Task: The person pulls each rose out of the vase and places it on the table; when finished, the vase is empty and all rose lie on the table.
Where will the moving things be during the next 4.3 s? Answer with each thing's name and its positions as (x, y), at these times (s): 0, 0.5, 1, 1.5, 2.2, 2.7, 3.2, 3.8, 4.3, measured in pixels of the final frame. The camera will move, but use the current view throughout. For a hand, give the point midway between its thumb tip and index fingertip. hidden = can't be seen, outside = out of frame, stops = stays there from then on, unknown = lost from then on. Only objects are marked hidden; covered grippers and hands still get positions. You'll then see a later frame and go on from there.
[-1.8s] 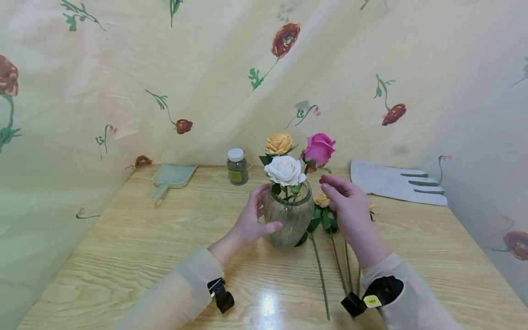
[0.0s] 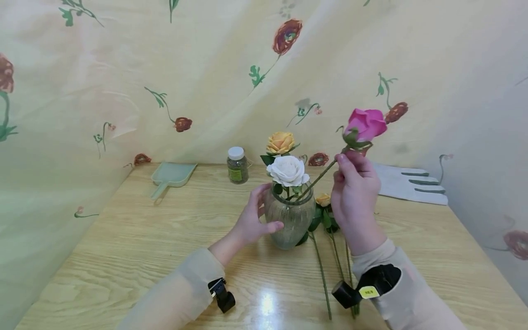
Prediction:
pink rose: (364, 127) (413, 129) (431, 148) (424, 163) (404, 177) (385, 194) (384, 204) (384, 206) hidden
right hand: (352, 153) (396, 149) (421, 159) (423, 171) (408, 189) (390, 207) (390, 217) (388, 213) (368, 194)

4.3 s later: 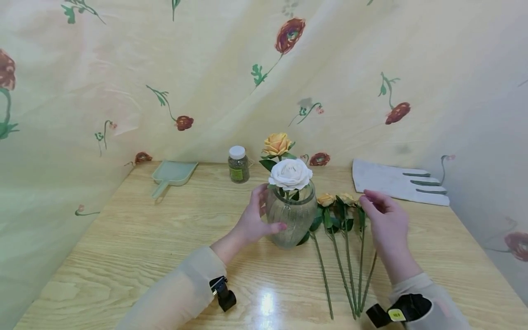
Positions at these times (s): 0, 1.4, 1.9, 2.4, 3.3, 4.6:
white rose: (290, 175) (290, 175) (290, 172) (287, 171) (323, 159) (435, 164)
right hand: (370, 194) (303, 191) (300, 184) (297, 182) (321, 170) (419, 167)

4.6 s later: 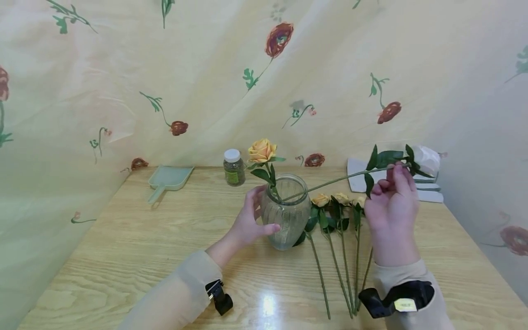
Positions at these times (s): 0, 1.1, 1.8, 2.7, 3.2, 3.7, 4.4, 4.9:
white rose: (422, 161) (428, 192) (406, 204) (398, 212) (407, 215) stops
right hand: (407, 164) (425, 188) (405, 211) (399, 209) (365, 184) (319, 168) (283, 171) (276, 173)

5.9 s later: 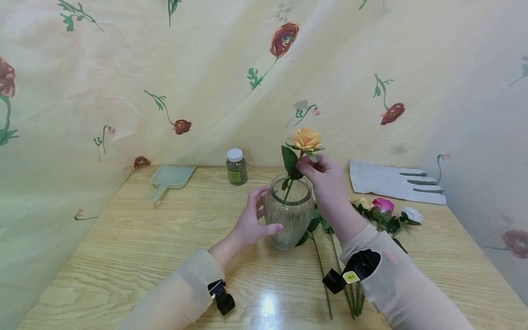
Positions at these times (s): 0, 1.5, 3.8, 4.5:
yellow rose: (306, 142) (406, 142) (431, 209) hidden
right hand: (307, 162) (387, 154) (433, 218) unknown

